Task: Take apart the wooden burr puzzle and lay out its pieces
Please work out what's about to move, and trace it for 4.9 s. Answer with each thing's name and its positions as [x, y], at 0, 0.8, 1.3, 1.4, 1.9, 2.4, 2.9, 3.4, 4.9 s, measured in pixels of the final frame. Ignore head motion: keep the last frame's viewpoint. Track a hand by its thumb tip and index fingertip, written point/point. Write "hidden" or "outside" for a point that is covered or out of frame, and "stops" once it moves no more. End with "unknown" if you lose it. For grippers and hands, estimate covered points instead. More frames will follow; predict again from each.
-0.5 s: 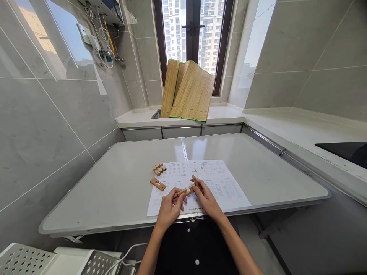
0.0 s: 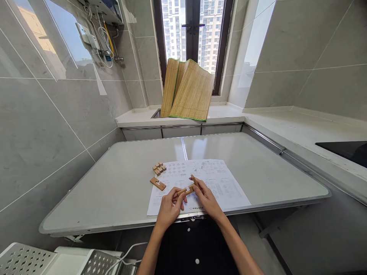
notched wooden puzzle piece: [187, 191] [186, 186] [183, 198] [183, 197] [185, 200] [187, 201] [188, 203] [188, 194] [164, 182]
slotted wooden puzzle piece: [196, 183] [207, 180] [201, 183] [197, 184] [190, 191] [190, 192] [194, 195] [195, 194] [168, 177]
left hand: [186, 193]/[186, 196] [181, 191]/[180, 197] [180, 189]/[179, 196] [179, 188]/[178, 195] [180, 190]/[180, 191] [180, 192]/[179, 190] [197, 212]/[196, 193] [194, 200]/[196, 189] [159, 190]/[155, 197]
right hand: [195, 186]/[190, 176] [204, 179]/[198, 178] [201, 181]/[195, 183] [197, 183]/[193, 185] [190, 189]/[189, 186] [191, 189]/[190, 186] [199, 184]/[197, 182] [200, 182]/[199, 180] [197, 184]/[196, 185]

